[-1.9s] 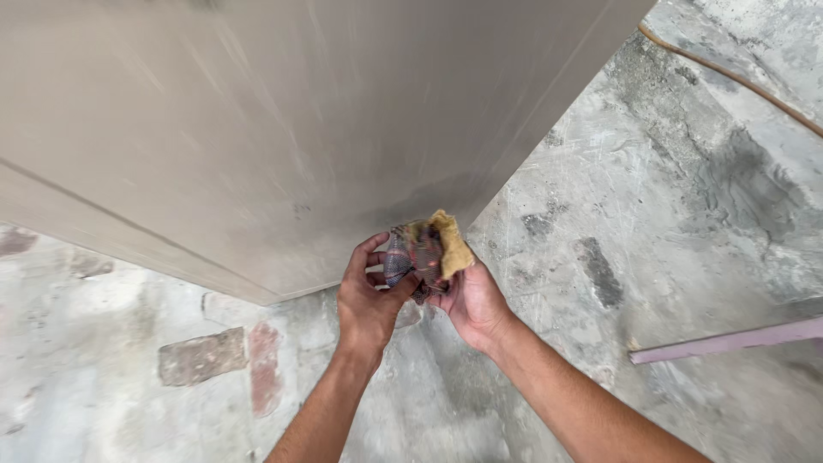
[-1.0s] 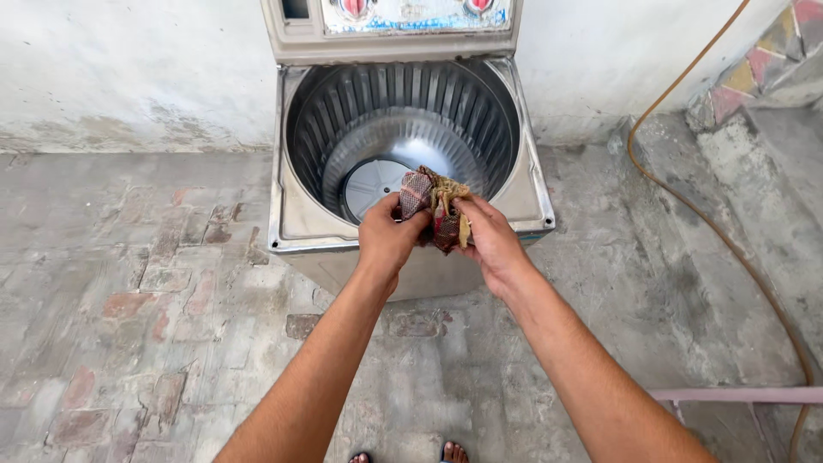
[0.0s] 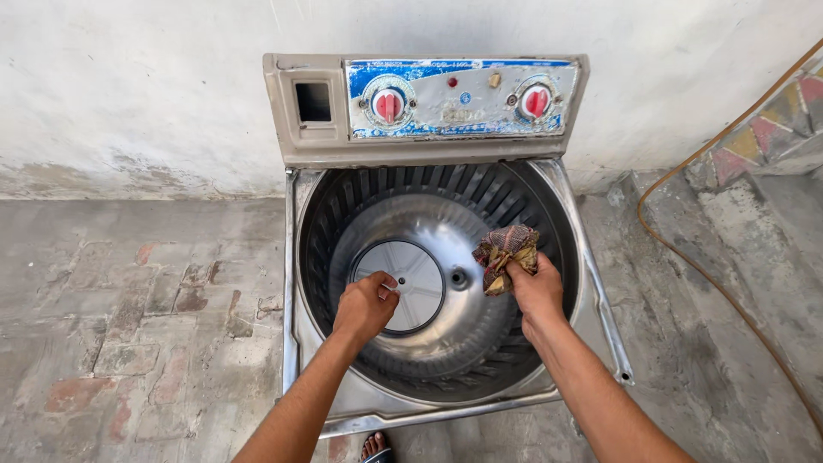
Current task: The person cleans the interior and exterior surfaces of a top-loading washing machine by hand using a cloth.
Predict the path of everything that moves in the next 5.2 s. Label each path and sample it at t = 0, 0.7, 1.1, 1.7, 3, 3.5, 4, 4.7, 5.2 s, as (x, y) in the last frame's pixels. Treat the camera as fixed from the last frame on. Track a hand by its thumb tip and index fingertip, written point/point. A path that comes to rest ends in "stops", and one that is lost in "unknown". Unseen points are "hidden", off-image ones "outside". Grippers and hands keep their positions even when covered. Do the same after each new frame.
crumpled plaid and yellow cloth: (507, 255) (428, 249) (414, 240) (404, 246) (409, 241) (409, 240) (408, 240) (402, 242) (389, 227)
left hand: (394, 294)/(392, 285) (375, 273)/(360, 261) (382, 259)/(376, 240) (380, 262)/(374, 244) (381, 267)/(375, 248) (382, 267)/(375, 248) (381, 268)/(374, 249) (374, 255)/(369, 236) (372, 251)/(364, 232)
right hand: (510, 259)/(510, 252) (440, 252)/(432, 243) (423, 245)/(418, 231) (409, 255)/(405, 240) (411, 248)/(408, 234) (411, 246)/(407, 233) (411, 247)/(406, 234) (410, 256)/(399, 240) (398, 237)/(393, 227)

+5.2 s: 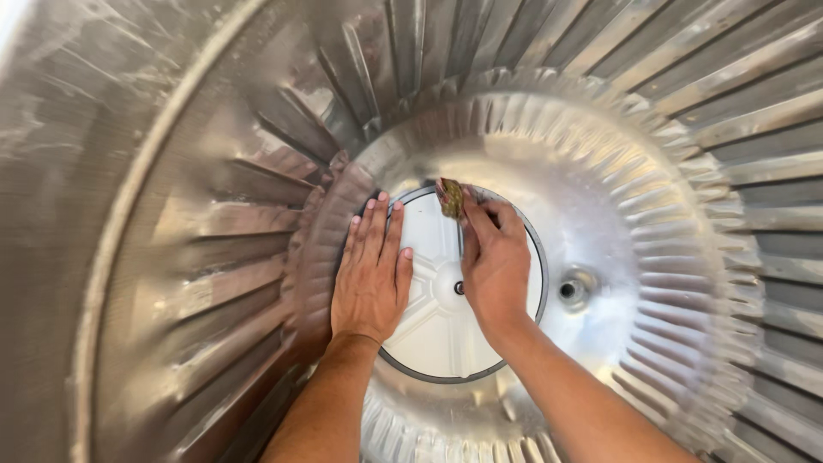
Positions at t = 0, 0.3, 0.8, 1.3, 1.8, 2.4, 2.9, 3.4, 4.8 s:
crumpled plaid and yellow cloth: (454, 201) (474, 245) (434, 235) (409, 248) (430, 316) (422, 305) (494, 266) (501, 391) hidden
left hand: (406, 249)/(395, 201) (405, 249)/(391, 202) (388, 264)/(383, 222) (354, 268)/(354, 224) (360, 291)/(358, 252) (353, 294)/(362, 256) (341, 291)/(354, 251) (355, 307)/(352, 275) unknown
right hand: (470, 228)/(465, 202) (488, 275)/(473, 254) (447, 274)/(430, 251) (411, 275)/(411, 256) (412, 368)/(408, 341) (405, 343)/(379, 314) (492, 305)/(479, 287) (493, 353)/(487, 339) unknown

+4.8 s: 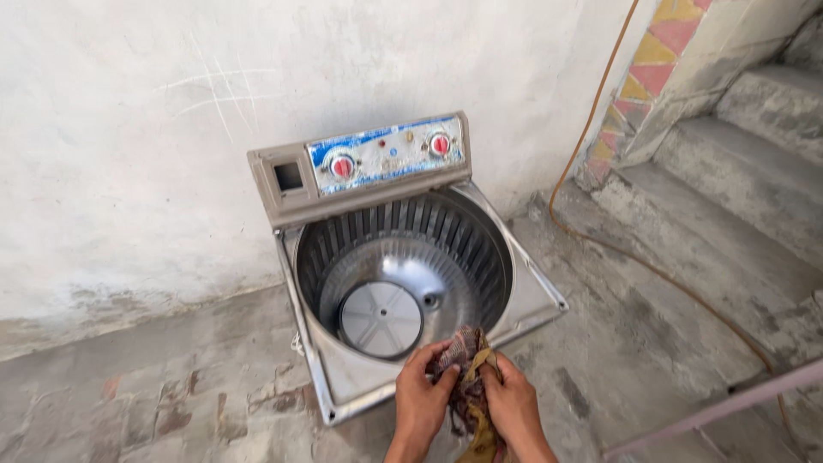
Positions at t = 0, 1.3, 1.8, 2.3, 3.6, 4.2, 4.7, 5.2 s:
crumpled plaid and yellow cloth: (469, 379) (155, 443) (220, 303) (304, 257) (349, 260) (353, 233) (346, 240) (351, 247)
left hand: (456, 371)/(450, 345) (126, 458)/(147, 424) (168, 320)/(188, 301) (259, 256)/(274, 247) (318, 273)/(332, 252) (325, 244)/(333, 233) (308, 196)/(292, 177) (322, 202)/(302, 169)
right hand: (487, 361)/(482, 351) (177, 393)/(176, 395) (233, 293)/(246, 287) (301, 259)/(316, 243) (343, 264)/(351, 269) (353, 239)/(359, 250) (343, 248)/(353, 255) (348, 255)/(357, 265)

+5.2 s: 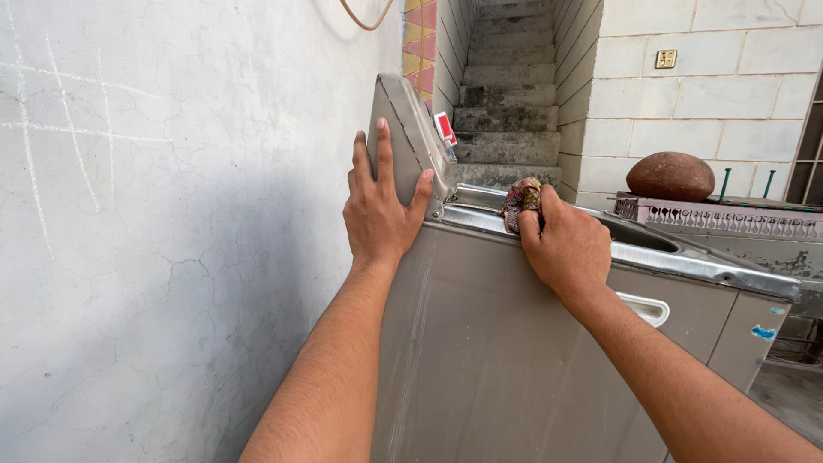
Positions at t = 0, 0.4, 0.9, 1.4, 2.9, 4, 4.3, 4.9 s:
crumpled plaid and yellow cloth: (522, 203) (497, 130) (418, 127) (412, 86) (393, 97) (401, 133) (413, 130) (398, 136)
left hand: (430, 170)/(381, 123) (395, 163)/(364, 124) (386, 164)/(363, 152) (376, 161)/(364, 147) (371, 161)/(381, 189) (366, 168)/(380, 186) (371, 173)/(385, 222) (359, 176)/(384, 219)
right hand: (532, 211)/(546, 220) (505, 140)/(505, 101) (413, 157)/(403, 127) (431, 118)/(408, 87) (407, 111)/(385, 87) (403, 162)/(380, 131) (424, 151)/(388, 128) (414, 168)/(377, 131)

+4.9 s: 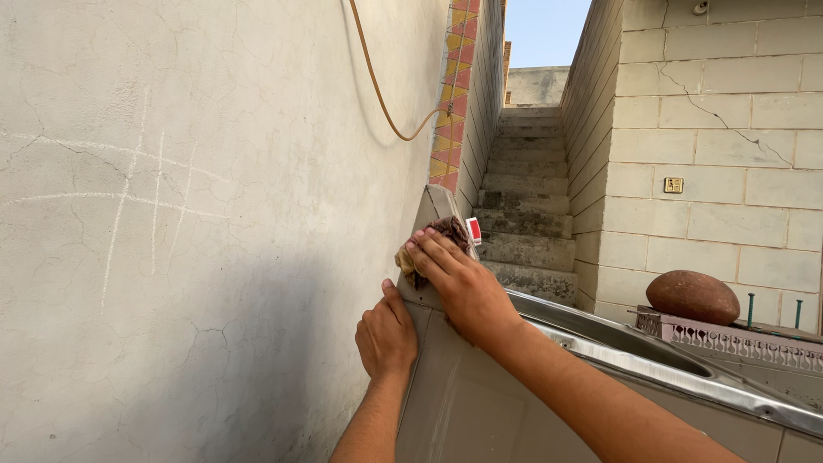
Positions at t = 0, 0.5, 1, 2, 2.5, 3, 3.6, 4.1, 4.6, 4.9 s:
crumpled plaid and yellow cloth: (431, 250) (432, 199) (425, 265) (465, 295) (430, 223) (419, 272) (434, 189) (445, 282) (418, 268) (454, 314)
left hand: (389, 281)/(407, 325) (384, 283)/(404, 331) (385, 285)/(403, 324) (382, 297)/(396, 330) (384, 299)/(396, 336) (378, 300)/(391, 325) (377, 303)/(390, 339) (385, 302)/(398, 333) stops
right hand: (443, 280)/(412, 244) (446, 221)/(411, 199) (427, 293)/(404, 263) (466, 332)/(442, 297) (447, 258)/(403, 222) (409, 314)/(388, 291) (444, 210)/(415, 182) (456, 314)/(422, 282) (410, 308)/(390, 285) (464, 353)/(431, 327)

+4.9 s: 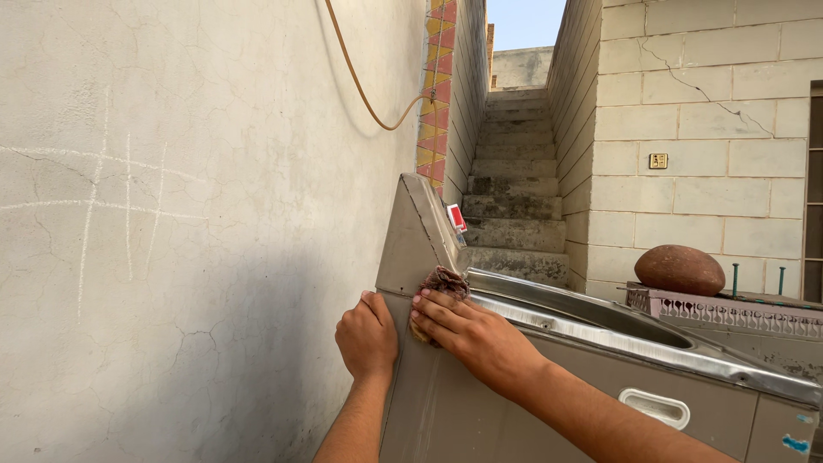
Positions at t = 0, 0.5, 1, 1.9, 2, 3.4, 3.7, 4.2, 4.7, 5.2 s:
crumpled plaid and yellow cloth: (438, 298) (439, 247) (427, 209) (391, 239) (397, 266) (560, 316) (504, 297) (608, 327) (619, 330) (586, 325)
left hand: (370, 292)/(384, 326) (372, 292)/(388, 327) (373, 294)/(385, 331) (371, 294)/(386, 326) (373, 294)/(385, 325) (489, 275)/(481, 273) (489, 270)/(478, 276) (501, 272)/(483, 281) (495, 276)/(476, 280) (497, 282)/(477, 269)
right hand: (450, 336)/(417, 311) (448, 273)/(413, 252) (429, 227)/(406, 206) (386, 267)/(370, 248) (386, 298)/(372, 271) (565, 334)/(556, 294) (517, 311)/(506, 280) (624, 341)/(610, 305) (635, 342)/(620, 306) (596, 335)/(586, 298)

